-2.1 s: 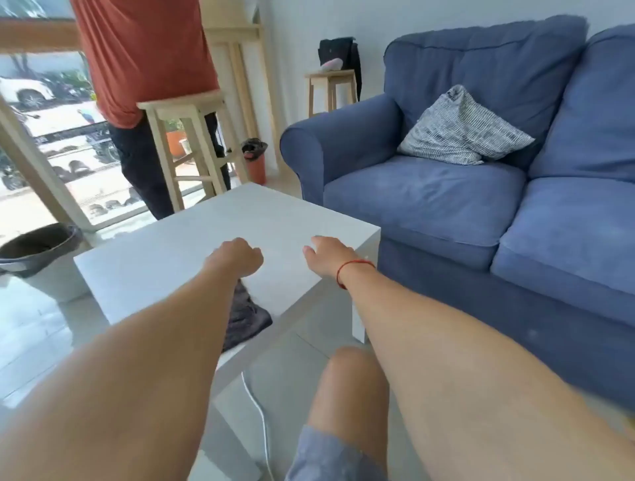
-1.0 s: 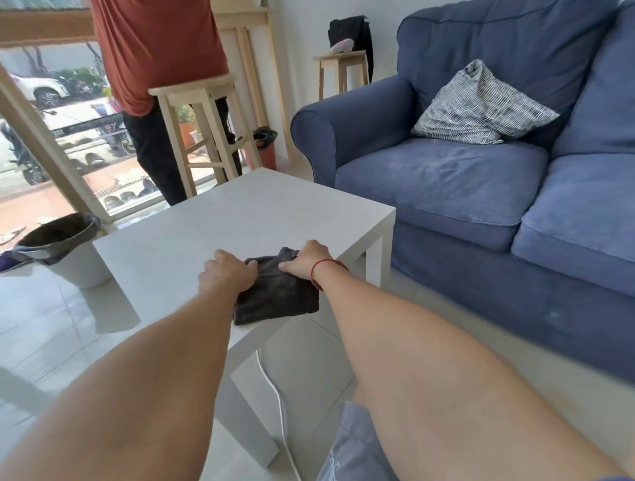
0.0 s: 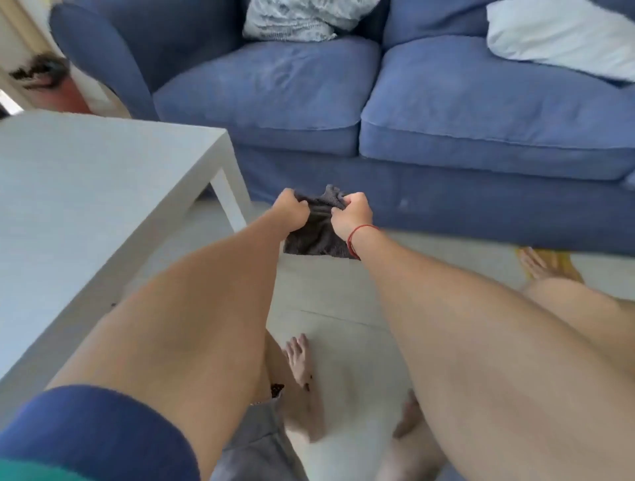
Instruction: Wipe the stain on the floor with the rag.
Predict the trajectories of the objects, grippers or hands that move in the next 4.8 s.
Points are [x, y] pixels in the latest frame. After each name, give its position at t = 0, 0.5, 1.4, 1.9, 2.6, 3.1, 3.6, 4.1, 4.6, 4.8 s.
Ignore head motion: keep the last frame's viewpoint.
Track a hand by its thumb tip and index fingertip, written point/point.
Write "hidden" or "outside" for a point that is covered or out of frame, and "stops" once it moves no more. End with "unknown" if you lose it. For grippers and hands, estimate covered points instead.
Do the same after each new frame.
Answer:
dark grey rag: [319, 226] [360, 285] [363, 297] [347, 272] [342, 258] [375, 263] [343, 260] [420, 271] [381, 258] [391, 271]
left hand: [301, 201]/[296, 200] [350, 266]/[341, 272] [320, 268]/[308, 256] [312, 274]/[309, 259] [308, 260]/[303, 247] [306, 262]/[305, 254] [305, 262]/[302, 250] [355, 254]/[350, 242] stops
right hand: [334, 209]/[341, 203] [371, 275]/[384, 274] [348, 292]/[355, 278] [329, 270]/[335, 258] [323, 255]/[329, 244] [361, 258]/[363, 249] [329, 259]/[329, 250] [406, 262]/[411, 253] [366, 255]/[367, 246] [379, 267]/[379, 258]

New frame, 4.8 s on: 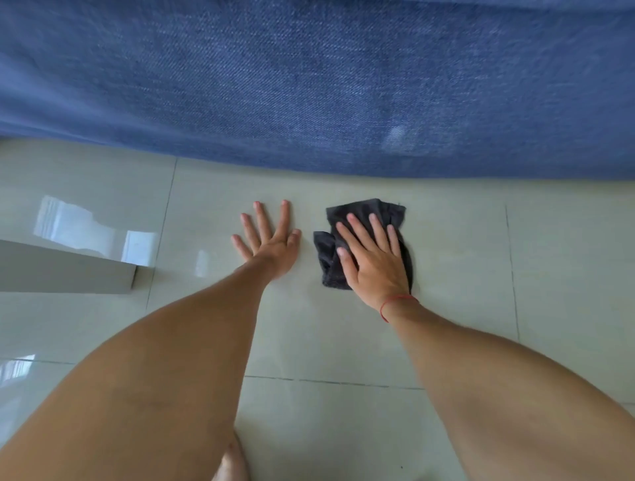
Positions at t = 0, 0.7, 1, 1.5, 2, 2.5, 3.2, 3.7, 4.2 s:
dark grey rag: [365, 246] [366, 221] [368, 257] [383, 211] [380, 261] [304, 223] [332, 229] [295, 277] [380, 247]
left hand: [294, 229]/[285, 201] [295, 230]/[287, 202] [296, 231]/[286, 203] [295, 231]/[287, 203] [261, 234]/[247, 206] [232, 246]/[220, 220] [201, 262]/[187, 236] [205, 256]/[186, 229] [260, 252]/[250, 225]
right hand: [344, 251]/[342, 228] [335, 218]/[342, 196] [347, 265]/[345, 242] [355, 205]/[361, 182] [357, 265]/[356, 243] [272, 226]/[273, 204] [299, 225]/[304, 202] [273, 290]/[268, 267] [349, 236]/[358, 216]

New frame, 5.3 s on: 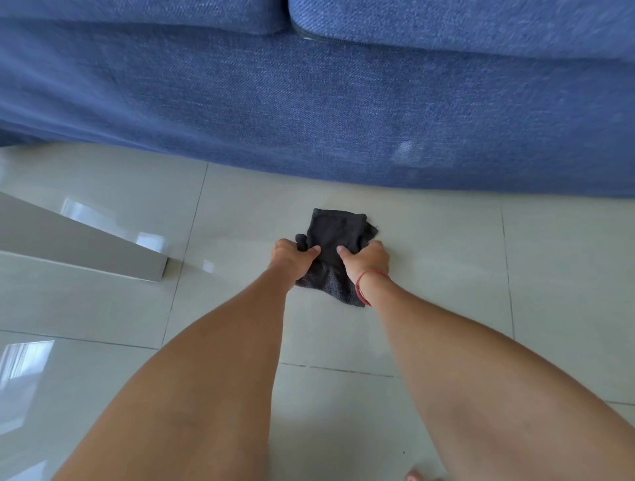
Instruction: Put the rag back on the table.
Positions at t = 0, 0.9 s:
dark grey rag: [332, 254] outside
left hand: [320, 247]/[306, 255] outside
right hand: [341, 247]/[361, 249] outside

